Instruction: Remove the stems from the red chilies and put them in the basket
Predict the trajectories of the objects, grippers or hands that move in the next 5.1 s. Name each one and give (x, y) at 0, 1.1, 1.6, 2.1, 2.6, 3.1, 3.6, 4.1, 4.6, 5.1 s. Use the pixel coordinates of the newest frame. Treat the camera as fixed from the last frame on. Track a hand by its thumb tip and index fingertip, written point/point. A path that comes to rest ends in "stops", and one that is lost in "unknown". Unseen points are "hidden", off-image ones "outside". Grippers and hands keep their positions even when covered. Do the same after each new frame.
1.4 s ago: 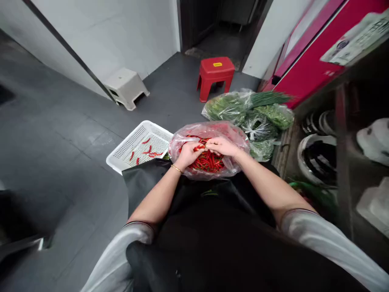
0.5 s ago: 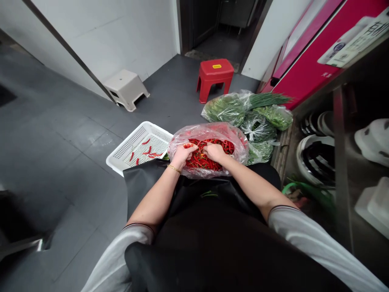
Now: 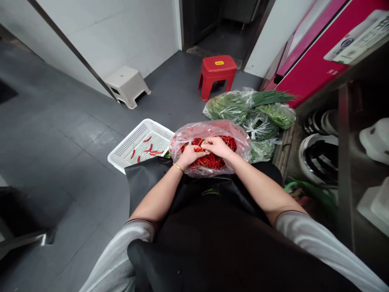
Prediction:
bunch of destemmed red chilies: (198, 149) (191, 147) (198, 147) (189, 146) (195, 146) (199, 150) (190, 147) (197, 148) stops
left hand: (209, 154)/(202, 154) (198, 148)/(197, 149) (207, 152)/(203, 150) (197, 146)/(194, 147) (207, 151)/(199, 151) (208, 158)/(204, 155) (195, 150)/(196, 147) (207, 151)/(201, 154) (208, 154)/(204, 150) (207, 152)/(200, 150)
right hand: (200, 145)/(203, 149) (203, 153)/(201, 152) (205, 144)/(204, 146) (201, 153)/(204, 152) (198, 145)/(202, 147) (200, 147)/(206, 150) (200, 155)/(202, 154) (209, 145)/(208, 146) (211, 152)/(213, 156) (221, 159)/(222, 159)

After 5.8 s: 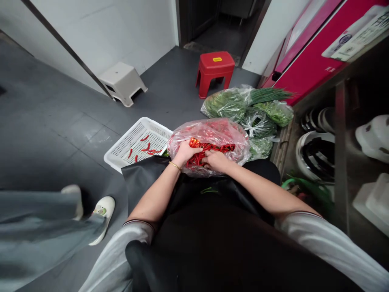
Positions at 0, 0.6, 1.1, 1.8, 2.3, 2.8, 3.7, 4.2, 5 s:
bunch of destemmed red chilies: (194, 144) (201, 147) (188, 140) (199, 147) (198, 154) (200, 151) (197, 143) (191, 142) (197, 144)
left hand: (203, 151)/(198, 146) (210, 154)/(205, 152) (198, 146)/(195, 144) (206, 155)/(203, 150) (202, 165)/(199, 160) (206, 161)/(201, 160) (207, 149)/(204, 150) (201, 145)/(196, 146) (208, 148)/(203, 144)
right hand: (206, 162)/(205, 161) (205, 143)/(208, 146) (208, 151)/(206, 147) (206, 150)/(200, 145) (209, 159)/(216, 164) (202, 142)/(203, 147) (207, 145)/(214, 151) (208, 147)/(208, 145) (203, 140)/(204, 141)

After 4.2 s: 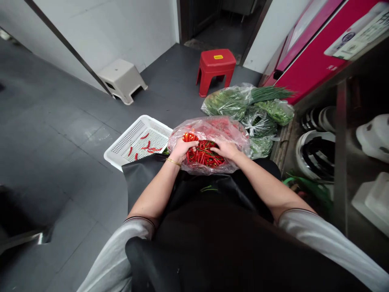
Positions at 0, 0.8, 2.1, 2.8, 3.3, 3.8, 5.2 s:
bunch of destemmed red chilies: (190, 140) (196, 141) (194, 141) (196, 144) (198, 152) hidden (140, 145)
left hand: (201, 142)/(196, 143) (208, 145)/(202, 142) (205, 148)/(200, 142) (205, 151)/(202, 147) (205, 161)/(204, 158) unknown
right hand: (207, 145)/(207, 142) (203, 138)/(204, 139) (203, 153)/(209, 152) (203, 148)/(206, 155) (211, 148)/(211, 150) (211, 150)/(209, 146) (208, 139)/(209, 140)

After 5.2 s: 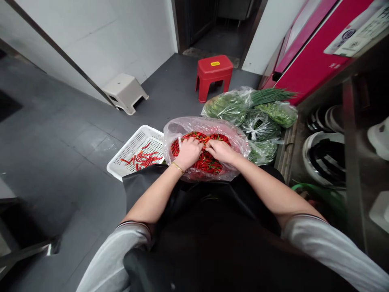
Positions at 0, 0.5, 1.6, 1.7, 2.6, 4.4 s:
bunch of destemmed red chilies: hidden (199, 149) (178, 139) (182, 143) (193, 152) (188, 147)
left hand: (201, 152)/(201, 147) (201, 153)/(203, 154) (187, 140)/(188, 141) (191, 143)/(193, 143) (201, 156)/(197, 158) (196, 146)/(193, 153)
right hand: (207, 149)/(208, 150) (205, 148)/(206, 155) (204, 162)/(206, 162) (207, 159)/(208, 160) (204, 157)/(205, 158) (204, 150)/(203, 149)

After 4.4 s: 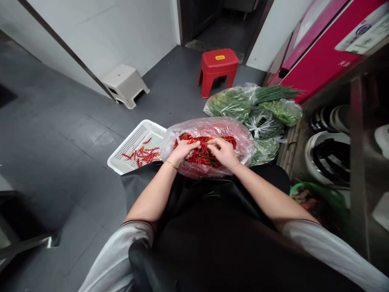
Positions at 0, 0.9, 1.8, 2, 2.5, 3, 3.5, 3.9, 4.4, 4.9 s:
bunch of destemmed red chilies: (192, 143) hidden (173, 148) (177, 148) (191, 151) (188, 147) (206, 155) (188, 146) (202, 151) (201, 155)
right hand: (209, 146)/(208, 145) (192, 155)/(188, 152) (189, 160)/(186, 150) (186, 159)/(185, 157) (221, 145)/(217, 145) (212, 150)/(217, 150) (210, 155)/(214, 158) (213, 158)/(216, 156) (212, 153)/(213, 160) (205, 161)/(213, 167)

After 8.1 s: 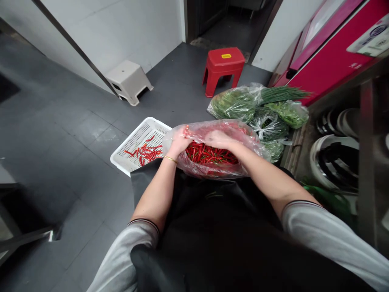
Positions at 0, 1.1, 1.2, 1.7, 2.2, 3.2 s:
bunch of destemmed red chilies: (187, 131) (184, 136) (186, 134) (175, 131) (189, 137) (187, 138)
right hand: (204, 142)/(206, 147) (201, 140)/(200, 141) (205, 135)/(203, 137) (203, 148)/(203, 148) (198, 131)/(199, 136) (193, 147)/(192, 146)

